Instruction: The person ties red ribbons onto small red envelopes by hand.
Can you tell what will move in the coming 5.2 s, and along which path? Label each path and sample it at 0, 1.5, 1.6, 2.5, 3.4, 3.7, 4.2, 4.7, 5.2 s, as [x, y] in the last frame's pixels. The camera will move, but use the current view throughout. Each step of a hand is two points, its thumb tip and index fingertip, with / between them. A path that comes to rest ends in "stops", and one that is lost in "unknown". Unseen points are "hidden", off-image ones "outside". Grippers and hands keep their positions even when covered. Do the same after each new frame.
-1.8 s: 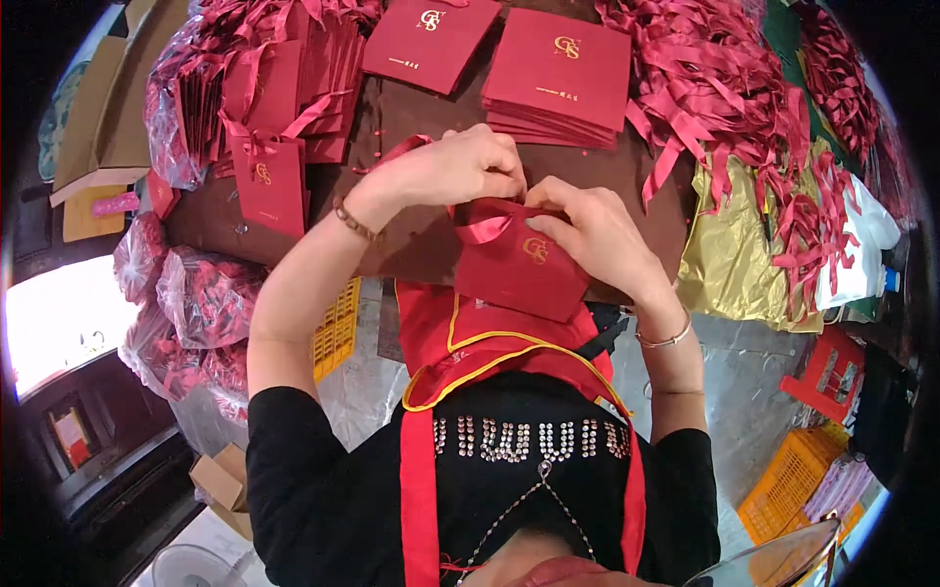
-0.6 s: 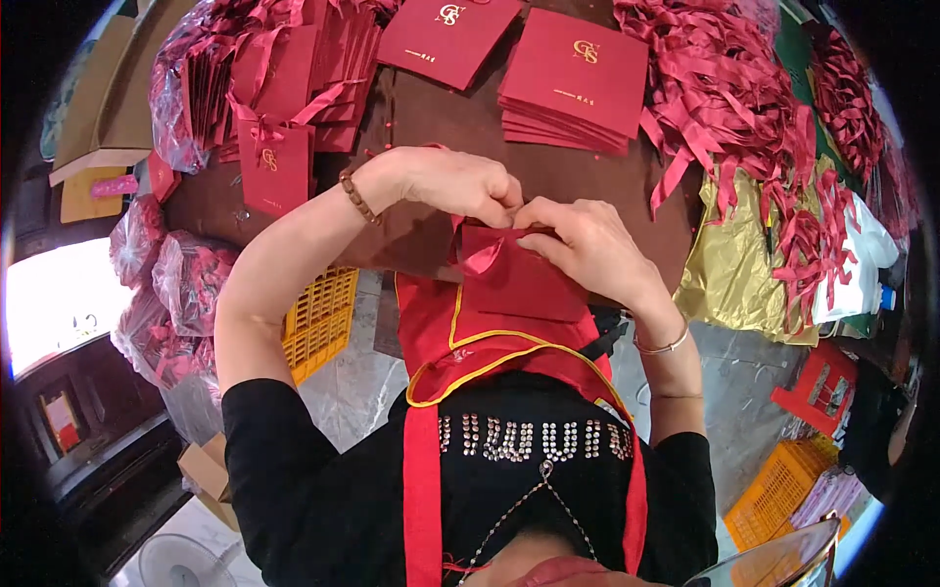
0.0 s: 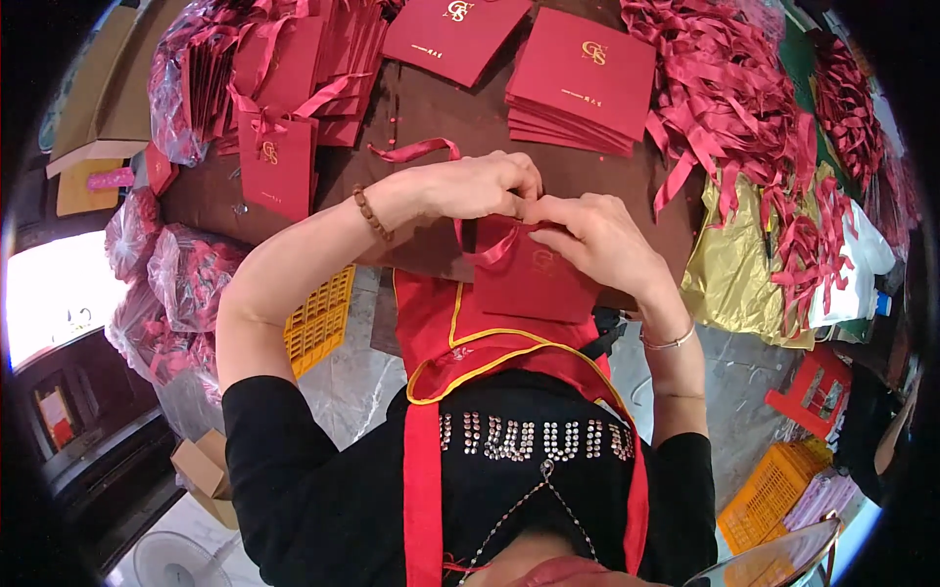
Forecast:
red paper gift bag with gold logo: [535, 274] [540, 256] [537, 257] [526, 258] stops
red satin ribbon: [488, 252] [471, 198] [483, 223] [530, 162] [478, 198] [481, 198] [483, 196] [481, 199] [480, 204]
left hand: [524, 214]/[525, 206] [386, 142]/[388, 111] [456, 163]/[471, 136] [531, 197]/[540, 163] [541, 229]/[548, 205] [545, 226]/[551, 209] [548, 221]/[549, 213] [546, 227]/[548, 223] [551, 234]/[560, 227]
right hand: [538, 238]/[529, 220] [589, 240]/[602, 209] [583, 241]/[595, 210] [577, 233]/[579, 225] [571, 230]/[571, 223] [572, 232]/[573, 222] stops

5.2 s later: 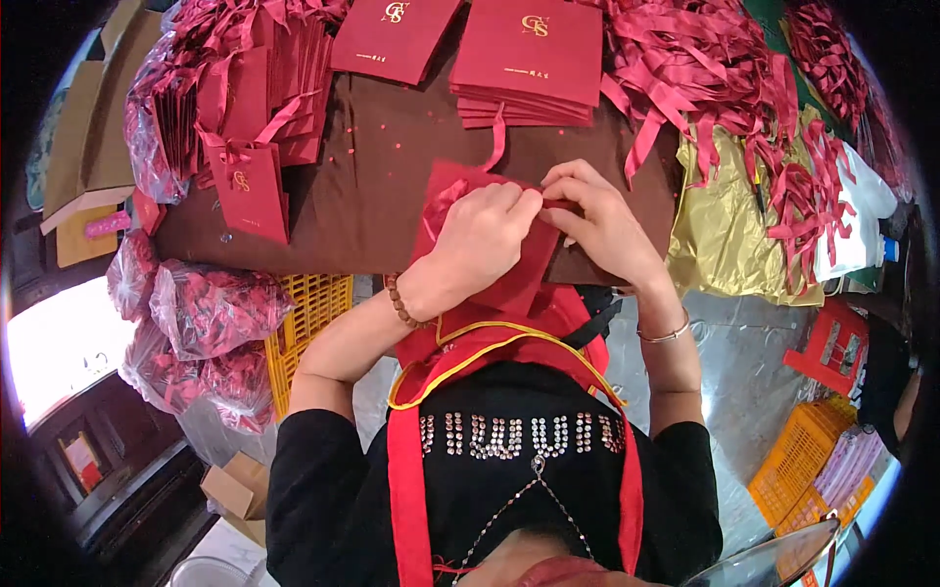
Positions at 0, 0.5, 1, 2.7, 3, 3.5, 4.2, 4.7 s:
red paper gift bag with gold logo: [496, 247] [501, 262] [493, 262] [481, 277] [486, 250] [443, 226] [510, 213] [510, 213]
red satin ribbon: [445, 198] [489, 155] [488, 244] [482, 247] [512, 129] stops
left hand: [519, 217]/[526, 208] [523, 218]/[530, 186] [503, 213]/[504, 191] [520, 105]/[523, 115] [498, 66]/[508, 62] [472, 192]/[536, 219] [441, 182]/[427, 134] [476, 295]/[490, 283]
right hand: [547, 217]/[545, 205] [548, 221]/[547, 207] [542, 222]/[544, 204] [525, 248]/[524, 235] [545, 229]/[547, 216] [541, 191]/[542, 170] [638, 140]/[649, 123] [517, 250]/[493, 241]

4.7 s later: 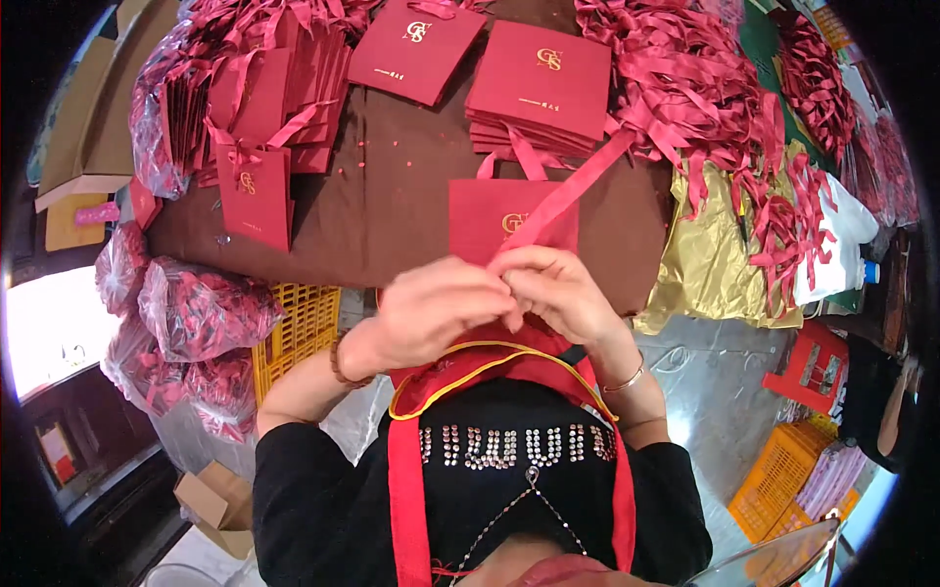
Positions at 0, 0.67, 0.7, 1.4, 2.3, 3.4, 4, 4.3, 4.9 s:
red paper gift bag with gold logo: [513, 232] [512, 252] [512, 252] [514, 259] [506, 267] [497, 276] [517, 260] [516, 263] [502, 259]
red satin ribbon: [566, 195] [358, 268] [360, 269] [365, 262] hidden [471, 247] [492, 211] [484, 227] [481, 179]
left hand: [483, 311]/[498, 300] [472, 213]/[475, 200] [471, 214]/[475, 199] [482, 208]/[477, 204] [489, 206]/[485, 196] [474, 147]/[476, 160] [447, 275]/[485, 263] [438, 303]/[467, 291] [447, 153]/[478, 147]
right hand: [522, 271]/[500, 262] [502, 211]/[510, 178] [503, 211]/[510, 179] [515, 210]/[514, 190] [513, 216]/[509, 191] [497, 248]/[493, 229] [547, 196]/[547, 177] [557, 238]/[565, 198] [549, 238]/[565, 211]

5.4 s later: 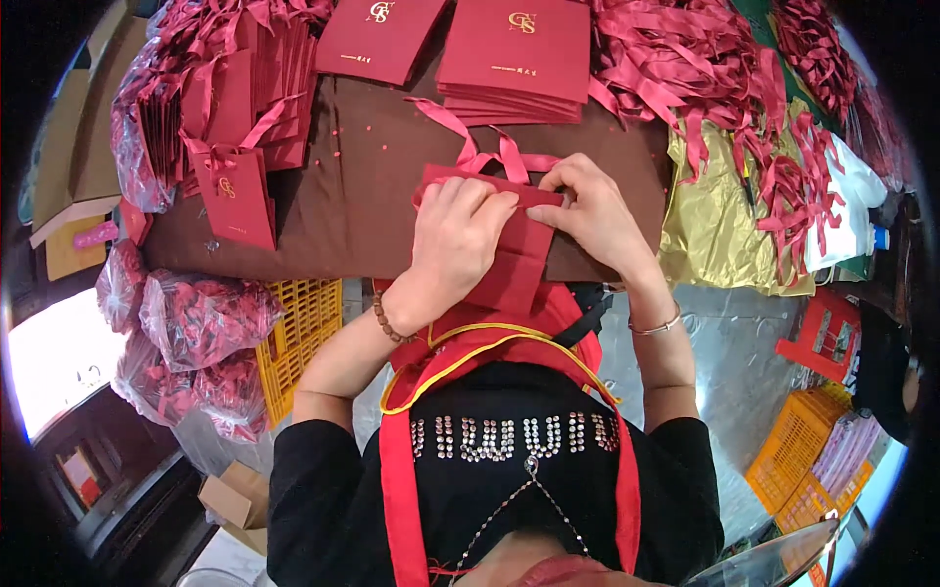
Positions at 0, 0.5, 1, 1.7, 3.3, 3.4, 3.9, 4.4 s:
red paper gift bag with gold logo: [499, 244] [502, 246] [495, 245] [481, 250] [484, 266] [477, 264] [459, 258] [473, 249]
red satin ribbon: [461, 154] [462, 154] [455, 177] [510, 232] [496, 223] [499, 217] [505, 202] [526, 148]
left hand: [503, 210]/[506, 199] [508, 206]/[507, 203] [517, 214]/[526, 185] [516, 195]/[512, 186] [547, 106]/[543, 117] [569, 109]/[559, 115] [592, 110]/[594, 123] [511, 193]/[514, 173]
right hand: [537, 213]/[547, 190] [538, 210]/[542, 191] [542, 213]/[544, 200] [539, 220]/[539, 205] [528, 237]/[533, 214] [527, 237]/[533, 211] [516, 232]/[524, 211] [520, 216]/[521, 202]

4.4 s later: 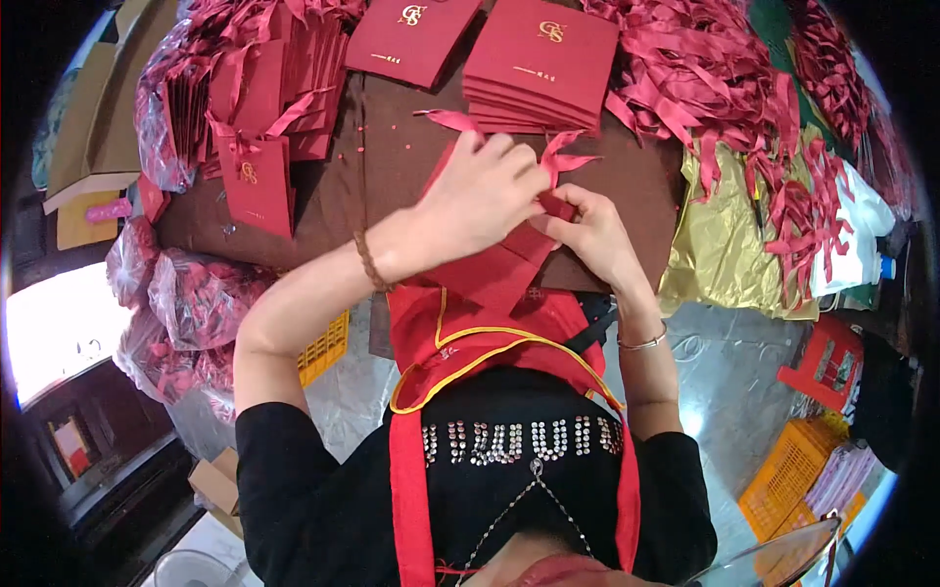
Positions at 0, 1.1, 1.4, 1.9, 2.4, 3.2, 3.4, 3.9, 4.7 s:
red paper gift bag with gold logo: [488, 252] [471, 226] [479, 238] [475, 254] [487, 241] [508, 172] [496, 167] [477, 168] [375, 90]
red satin ribbon: [546, 158] [506, 153] [514, 226] [504, 230] [512, 135] stops
left hand: [529, 200]/[533, 181] [540, 223]/[540, 212] [511, 162]/[487, 166] [543, 166]/[528, 166] [483, 135]/[483, 122] [415, 190]/[437, 140] [414, 190]/[436, 139] [400, 185]/[419, 142] [328, 110]/[333, 83]
right hand: [536, 224]/[537, 211] [545, 218]/[545, 202] [537, 224]/[541, 206] [527, 235]/[533, 216] [541, 230]/[547, 210] [559, 170]/[597, 132] [538, 167]/[576, 120] [515, 153]/[536, 133] [537, 146]/[544, 132]

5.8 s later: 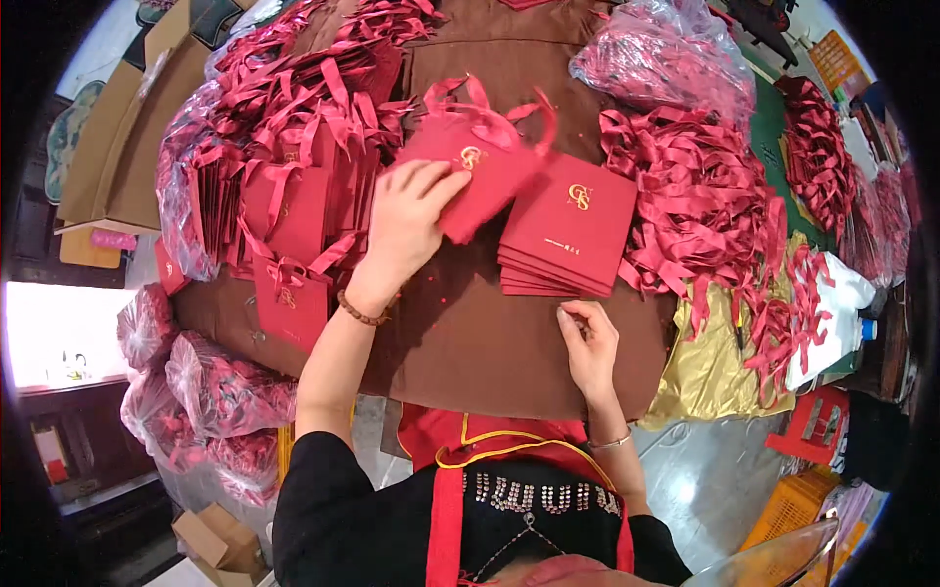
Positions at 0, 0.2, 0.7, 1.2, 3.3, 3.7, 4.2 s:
red paper gift bag with gold logo: [570, 217] [570, 217] [570, 217] [571, 211] [544, 353] [538, 379] [534, 383]
left hand: [428, 205]/[458, 171] [445, 215]/[467, 178] [449, 220]/[465, 171] [514, 232]/[507, 201] [495, 333]/[496, 309] [531, 332]/[556, 311] [534, 339]/[547, 324]
right hand: [562, 316]/[563, 308] [566, 317]/[567, 309] [568, 312]/[571, 305] [577, 278]/[594, 245] [569, 339]/[582, 322] [558, 341]/[572, 329] [557, 347]/[572, 334]

